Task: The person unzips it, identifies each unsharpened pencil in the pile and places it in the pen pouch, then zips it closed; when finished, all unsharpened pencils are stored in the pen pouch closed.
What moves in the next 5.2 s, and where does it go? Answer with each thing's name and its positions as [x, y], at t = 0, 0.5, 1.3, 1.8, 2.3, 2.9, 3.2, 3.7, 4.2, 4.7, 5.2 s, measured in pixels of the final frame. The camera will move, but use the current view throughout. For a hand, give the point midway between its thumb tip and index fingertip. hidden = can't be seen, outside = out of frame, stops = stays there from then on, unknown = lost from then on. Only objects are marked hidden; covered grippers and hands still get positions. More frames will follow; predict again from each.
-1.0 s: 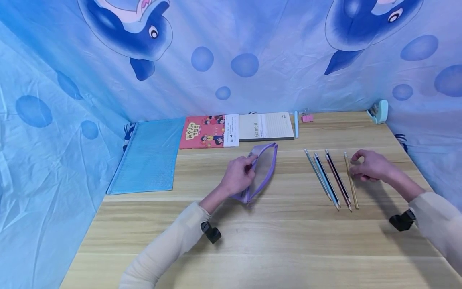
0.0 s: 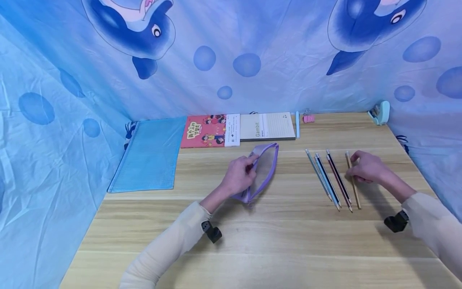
yellow unsharpened pencil: [353, 181] [344, 173] [305, 162] [282, 162] [270, 164] [265, 167] [265, 168] [265, 168] [262, 168] hidden hidden
right hand: [347, 169] [341, 161] [309, 149] [287, 150] [273, 155] [266, 161] [265, 162] [264, 163] [264, 163] [275, 156] [286, 157]

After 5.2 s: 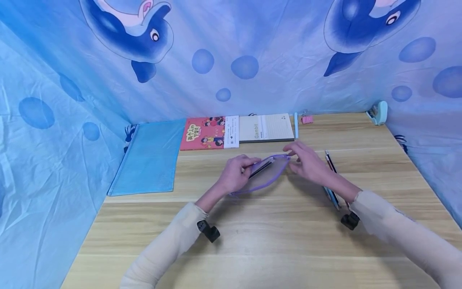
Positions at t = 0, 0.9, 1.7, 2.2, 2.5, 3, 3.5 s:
purple mesh pen pouch: [262, 174] [265, 167] [270, 168] [269, 169] [270, 168] [259, 166] [263, 164]
left hand: [252, 164] [225, 165] [233, 173] [232, 173] [233, 168] [223, 164] [224, 164]
right hand: [284, 158] [294, 154] [238, 168] [225, 169] [233, 166] [276, 156] [300, 155]

